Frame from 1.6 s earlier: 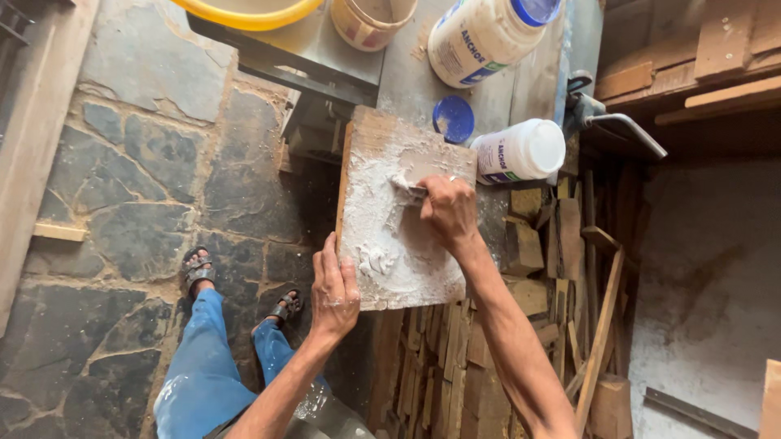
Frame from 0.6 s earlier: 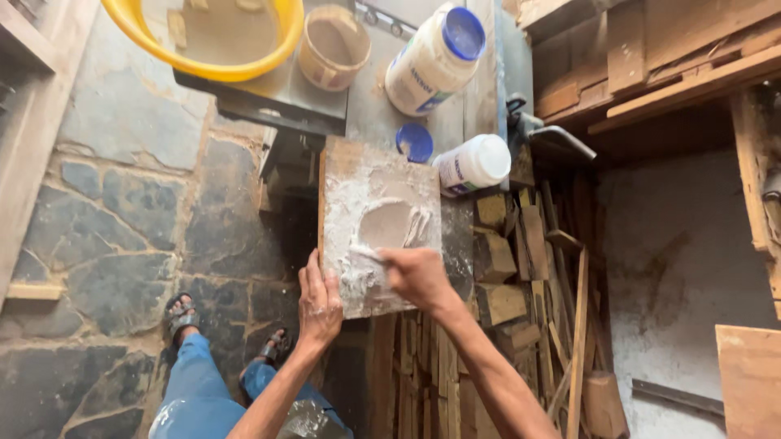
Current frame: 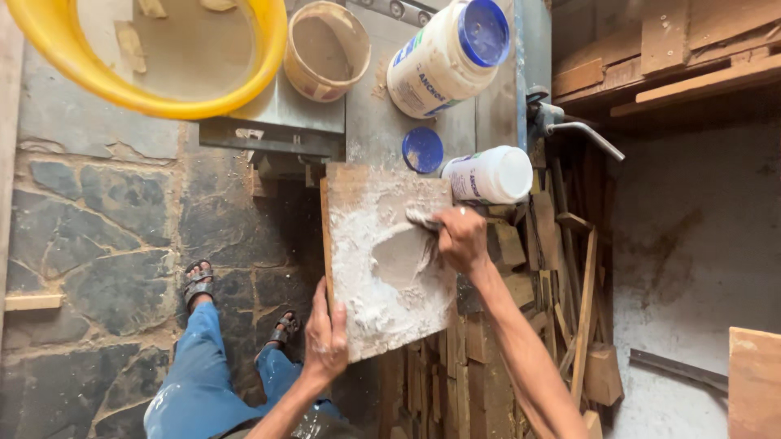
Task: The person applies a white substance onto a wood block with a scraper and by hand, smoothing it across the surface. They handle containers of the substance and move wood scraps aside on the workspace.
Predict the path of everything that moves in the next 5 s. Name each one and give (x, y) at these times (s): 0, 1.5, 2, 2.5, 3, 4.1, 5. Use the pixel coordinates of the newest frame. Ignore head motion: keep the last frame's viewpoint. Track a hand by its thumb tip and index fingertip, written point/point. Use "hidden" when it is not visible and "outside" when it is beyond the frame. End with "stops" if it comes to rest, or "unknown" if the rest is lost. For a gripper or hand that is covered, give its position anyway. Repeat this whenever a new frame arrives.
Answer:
putty-coated metal scraper: (426, 219) (426, 267) (391, 294) (384, 257) (424, 269) (424, 270) (393, 245)
square wooden mixing board with putty: (390, 259) (388, 237) (382, 240) (382, 240) (385, 239) (394, 242) (383, 239)
left hand: (338, 300)/(322, 274) (339, 289)/(326, 262) (306, 353)/(292, 328) (328, 361)/(307, 331) (335, 305)/(319, 284) (339, 302)/(325, 280) (325, 297)/(310, 271)
right hand: (448, 222)/(437, 217) (446, 273)/(428, 258) (425, 311)/(404, 322) (428, 265)/(395, 281) (448, 272)/(425, 265) (449, 278)/(429, 266) (418, 249)/(407, 245)

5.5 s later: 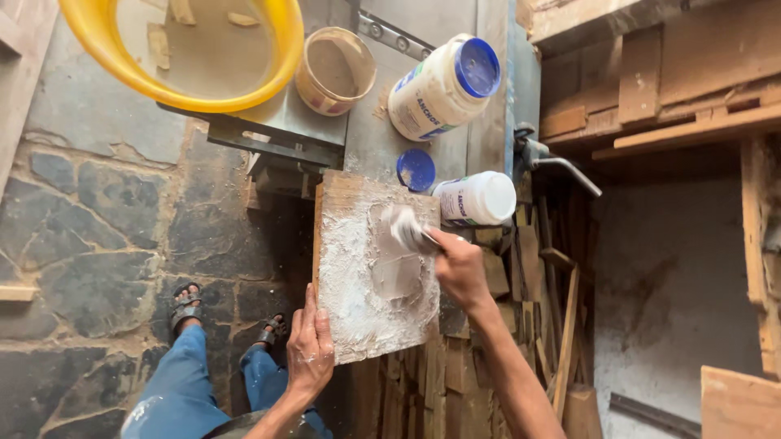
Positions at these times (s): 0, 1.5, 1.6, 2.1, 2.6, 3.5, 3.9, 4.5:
putty-coated metal scraper: (417, 237) (391, 288) (412, 265) (385, 295) (378, 318) (378, 306) (409, 276) (496, 264)
left hand: (321, 315)/(307, 287) (327, 310)/(316, 281) (324, 313)/(313, 284) (325, 311)/(315, 281) (288, 372)/(278, 350) outside outside (332, 343)/(318, 327)
right hand: (439, 245)/(424, 229) (411, 279)/(391, 284) (434, 271)/(420, 252) (396, 311)/(385, 292) (394, 340)/(375, 341) (426, 321)/(412, 321) (447, 281)/(449, 288) (510, 267)/(505, 247)

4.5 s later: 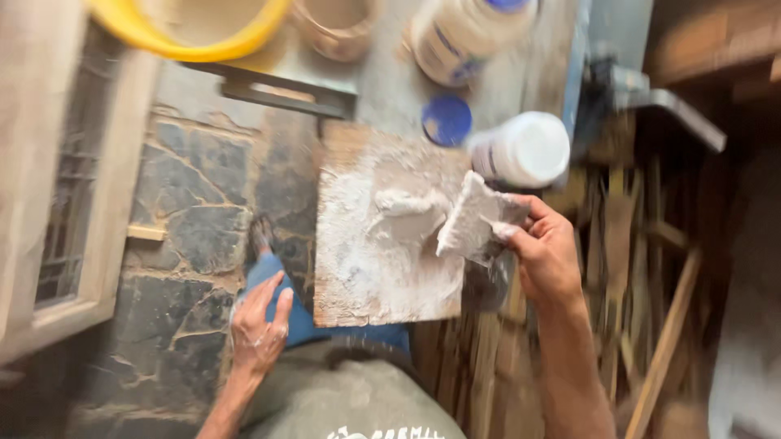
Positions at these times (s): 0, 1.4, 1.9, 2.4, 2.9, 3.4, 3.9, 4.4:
putty-coated metal scraper: (480, 221) (418, 205) (434, 165) (353, 174) (362, 193) (416, 168) (383, 182) (389, 218)
square wooden mixing board with putty: (392, 227) (361, 186) (379, 177) (374, 178) (371, 172) (357, 176) (368, 166) (361, 175)
left hand: (286, 292)/(278, 274) (278, 156)/(286, 149) (306, 154)/(321, 165) (309, 153)/(316, 173) (302, 145)/(312, 157) (296, 152)/(308, 162) stops
right hand: (498, 225)/(495, 197) (428, 211)/(429, 211) (447, 168)/(443, 170) (376, 182)/(367, 187) (331, 202)/(361, 186) (439, 168)/(438, 166) (402, 192)/(393, 199) (391, 228)/(391, 216)

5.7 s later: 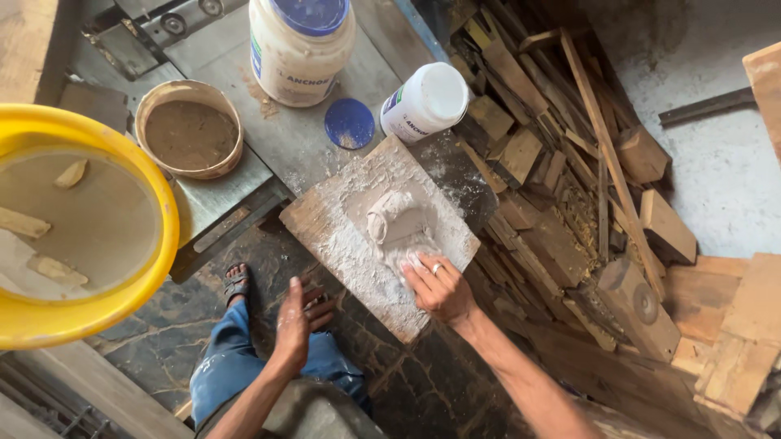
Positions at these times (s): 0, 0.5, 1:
putty-coated metal scraper: (412, 260) (463, 261) (432, 269)
square wooden mixing board with putty: (381, 235) (394, 262) (386, 250)
left hand: (292, 284)/(309, 280) (351, 316)/(358, 307) (351, 308)/(364, 302)
right hand: (415, 275)/(406, 266) (486, 272)/(475, 260) (443, 284)/(431, 275)

